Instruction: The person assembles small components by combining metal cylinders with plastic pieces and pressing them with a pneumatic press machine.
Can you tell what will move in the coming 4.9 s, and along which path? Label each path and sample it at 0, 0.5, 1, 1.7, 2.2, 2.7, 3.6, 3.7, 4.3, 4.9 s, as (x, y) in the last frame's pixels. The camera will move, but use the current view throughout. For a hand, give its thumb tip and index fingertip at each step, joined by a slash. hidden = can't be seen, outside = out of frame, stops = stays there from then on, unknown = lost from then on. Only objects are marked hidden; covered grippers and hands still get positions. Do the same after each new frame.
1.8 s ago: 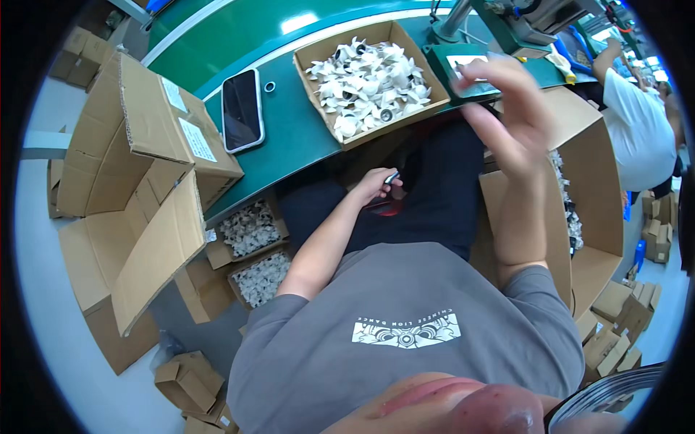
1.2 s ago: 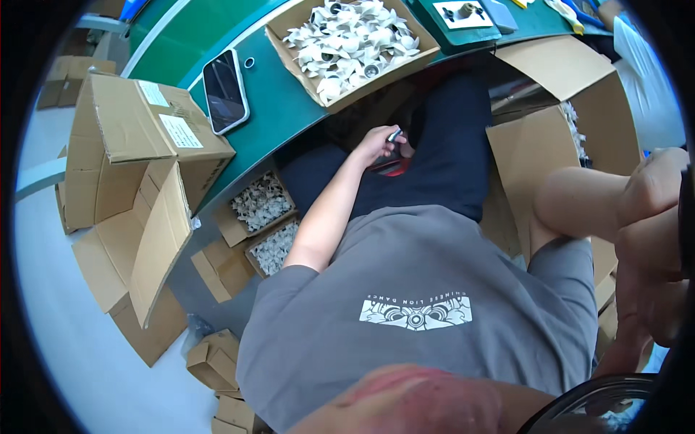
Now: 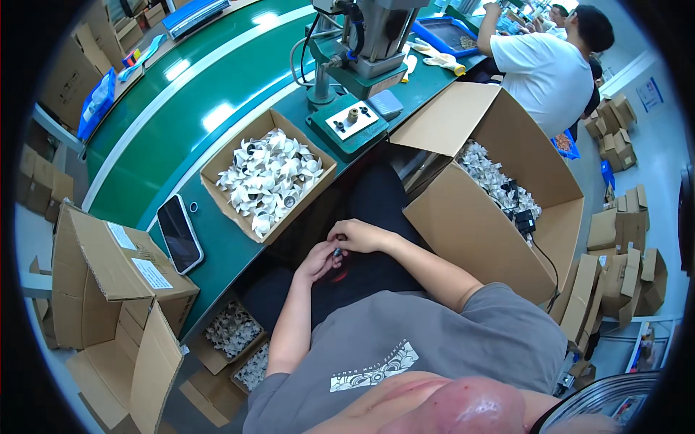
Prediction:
short stack of metal rings: (338, 252) (332, 239) (340, 229) (336, 235) (335, 236) (335, 236) (324, 235) (325, 236) (342, 234) (327, 237)
metal ring: hidden (348, 193) (360, 115) (359, 113) (359, 113) (359, 113) hidden hidden hidden hidden
white plastic impeller: hidden hidden hidden hidden hidden (488, 169) (361, 112) (360, 112) (354, 114) (361, 110)
left hand: (334, 240)/(342, 245) (328, 228)/(341, 232) (338, 221)/(349, 225) (334, 228)/(343, 232) (335, 230)/(342, 234) (333, 229)/(341, 233) (322, 226)/(332, 229) (322, 226)/(333, 228) (343, 226)/(350, 230) (325, 229)/(334, 233)
right hand: (338, 247)/(331, 239) (347, 198)/(346, 188) (358, 117)/(365, 116) (514, 96)/(513, 100) (457, 187)/(459, 180) (483, 172)/(486, 169) (369, 97)/(361, 98) (368, 100)/(360, 101) (360, 105)/(371, 110) (382, 97)/(384, 96)

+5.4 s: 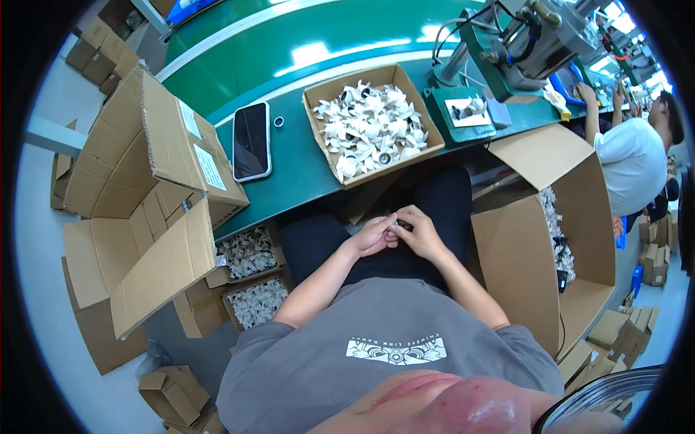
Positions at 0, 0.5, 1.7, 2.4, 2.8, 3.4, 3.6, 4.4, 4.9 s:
short stack of metal rings: (393, 224) (385, 212) (390, 219) (393, 220) hidden hidden hidden hidden hidden
metal ring: hidden hidden (460, 151) (471, 104) (477, 104) (477, 104) (477, 104) (477, 104) hidden
right hand: (396, 224)/(397, 217) (476, 111)/(485, 101) (455, 160)/(460, 154) (472, 107)/(479, 103) (578, 140)/(574, 140) (525, 215)/(527, 210) (529, 211)/(530, 206) (492, 99)/(483, 96) (474, 96)/(472, 101)

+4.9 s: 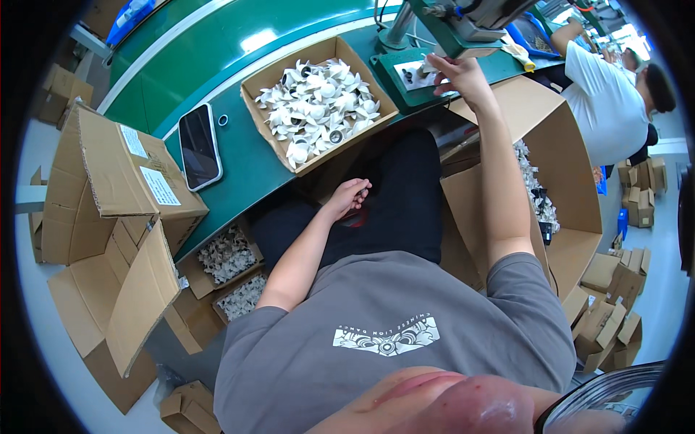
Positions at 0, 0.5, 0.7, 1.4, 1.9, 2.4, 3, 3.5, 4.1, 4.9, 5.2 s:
short stack of metal rings: hidden hidden hidden hidden hidden (375, 194) (368, 193) (370, 193) (369, 191) (355, 191) (363, 187)
metal ring: hidden hidden hidden hidden hidden hidden (374, 183) (426, 71) (432, 67) (425, 67) (425, 67)
white plastic impeller: (430, 65) (428, 65) (433, 63) (435, 66) (425, 83) hidden hidden hidden hidden hidden hidden
left hand: (367, 182)/(369, 187) (364, 185)/(367, 191) (356, 184)/(360, 191) (360, 181)/(365, 184) (364, 187)/(365, 182) (368, 194)/(374, 189) (362, 193)/(369, 186) (364, 188)/(369, 184) (363, 184)/(369, 183) (349, 184)/(354, 184) (356, 181)/(361, 181)
right hand: (430, 58)/(429, 64) (439, 57)/(434, 60) (463, 53)/(459, 54) (428, 69)/(433, 60) (412, 79)/(435, 60) (387, 178)/(384, 169) (381, 185)/(377, 176) (431, 71)/(433, 62) (415, 68)/(423, 58) (495, 165)/(496, 160) (526, 158)/(528, 157)

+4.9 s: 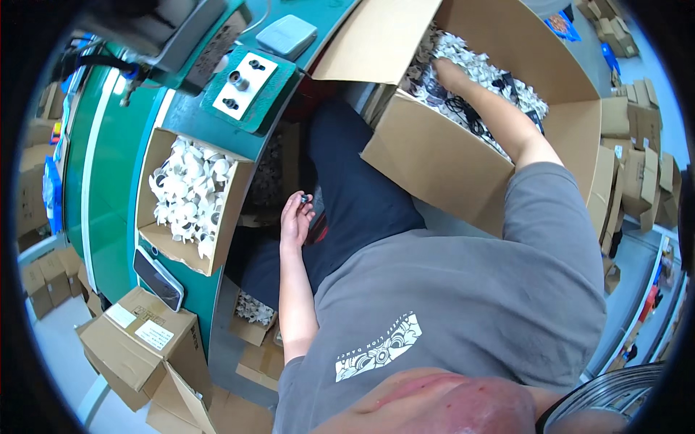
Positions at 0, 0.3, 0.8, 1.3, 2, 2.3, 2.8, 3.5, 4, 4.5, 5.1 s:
short stack of metal rings: (306, 199) (310, 191) (323, 193) (319, 190) (323, 188) (324, 187) (321, 190) (315, 188) hidden hidden hidden
metal ring: hidden hidden hidden hidden hidden hidden hidden hidden (305, 207) (245, 69) (246, 67)
white plastic impeller: hidden (474, 49) (291, 24) (246, 58) (242, 70) (277, 39) (260, 58) (225, 159) hidden hidden hidden
left hand: (296, 196)/(302, 192) (299, 190)/(305, 186) (314, 188)/(319, 185) (313, 187)/(317, 183) unknown
right hand: (440, 76)/(438, 69) (469, 50)/(471, 47) (302, 30)/(301, 14) (254, 63)/(247, 50) (260, 72)/(241, 63) (301, 28)/(292, 23) (255, 76)/(252, 55) (245, 168)/(229, 159) (309, 212)/(300, 203) (259, 67)/(256, 51) (261, 61)/(261, 46)

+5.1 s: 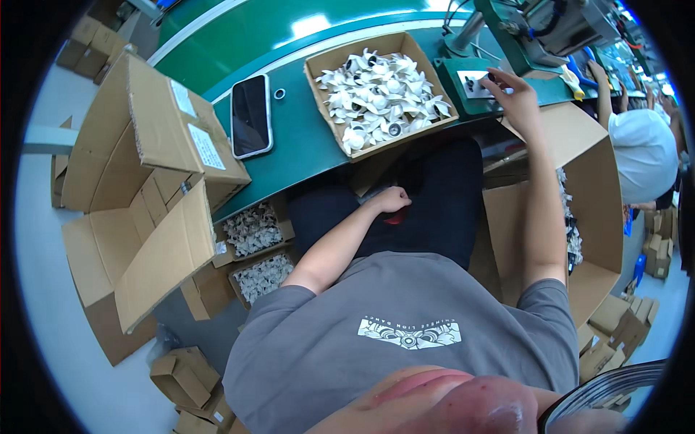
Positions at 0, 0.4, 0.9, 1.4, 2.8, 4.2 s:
left hand: (410, 203)/(405, 202) (401, 204)/(396, 205) (389, 206)/(385, 208) (390, 203)/(388, 205) (401, 200)/(396, 200) (405, 198)/(406, 198)
right hand: (494, 84)/(496, 75) (594, 137)/(594, 132) (558, 173)/(556, 176) (537, 189)/(544, 184) (499, 69)/(493, 73) (489, 81)/(493, 67)

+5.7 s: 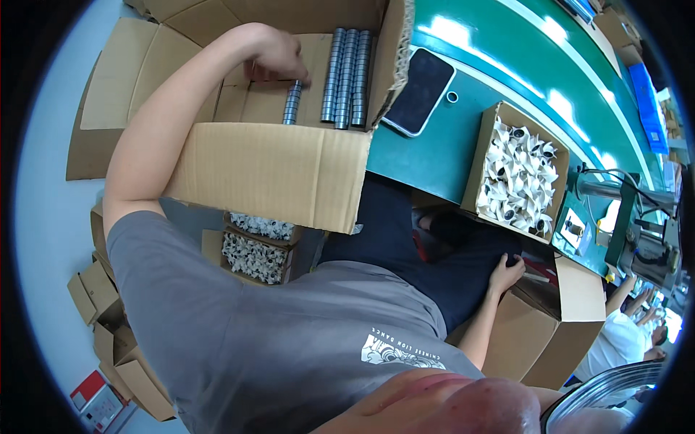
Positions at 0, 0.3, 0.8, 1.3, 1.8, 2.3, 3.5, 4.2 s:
long stack of metal rings: (292, 102) (292, 104) (283, 98) (271, 86) (256, 72) (239, 55) (197, 59) (500, 257)
left hand: (310, 76)/(285, 71) (297, 112)/(278, 106) (286, 95)/(283, 89) (300, 80)/(302, 80) (240, 27)/(258, 28) (252, 20)/(260, 41) (176, 36)/(208, 33) (513, 272)/(508, 268)
right hand: (506, 256)/(516, 257) (514, 250)/(516, 258) (514, 249)/(515, 258) (508, 248)/(509, 255) (506, 248)/(508, 254) (473, 273)/(495, 259) (468, 269)/(492, 253) (482, 250)/(489, 238)

